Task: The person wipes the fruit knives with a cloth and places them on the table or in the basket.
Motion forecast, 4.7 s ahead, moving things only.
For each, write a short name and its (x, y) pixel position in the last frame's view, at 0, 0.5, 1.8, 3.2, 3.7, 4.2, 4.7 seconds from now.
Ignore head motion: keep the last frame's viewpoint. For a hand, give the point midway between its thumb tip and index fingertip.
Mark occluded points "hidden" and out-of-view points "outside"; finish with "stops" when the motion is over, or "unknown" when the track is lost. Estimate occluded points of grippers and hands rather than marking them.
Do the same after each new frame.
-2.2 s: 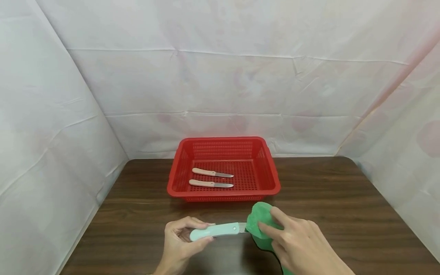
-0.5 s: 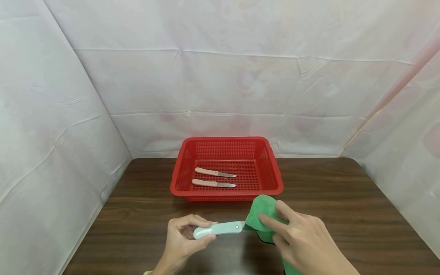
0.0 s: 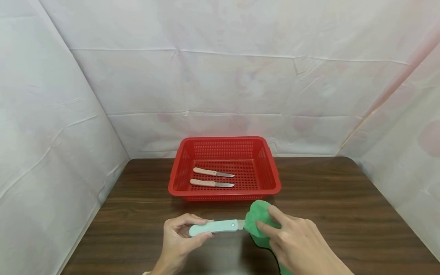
mint-handled fruit knife: (227, 225) (219, 225) (220, 225) (227, 227) (221, 229) (219, 229) (223, 231)
green cloth: (263, 225) (274, 226) (278, 226) (258, 221) (263, 226) (266, 229) (265, 219)
left hand: (207, 231) (197, 229) (200, 228) (212, 229) (202, 232) (200, 231) (205, 231)
right hand: (265, 232) (277, 230) (283, 228) (259, 234) (269, 236) (270, 236) (271, 228)

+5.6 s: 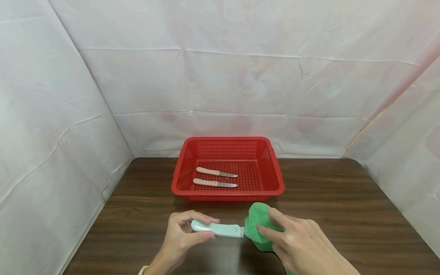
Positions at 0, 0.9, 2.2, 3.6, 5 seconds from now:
mint-handled fruit knife: (229, 230) (220, 225) (228, 224) (219, 226) (218, 223)
green cloth: (263, 228) (269, 224) (256, 218) (268, 219) (274, 228)
left hand: (211, 231) (202, 226) (210, 224) (202, 225) (199, 224)
right hand: (267, 239) (275, 231) (258, 229) (273, 228) (280, 230)

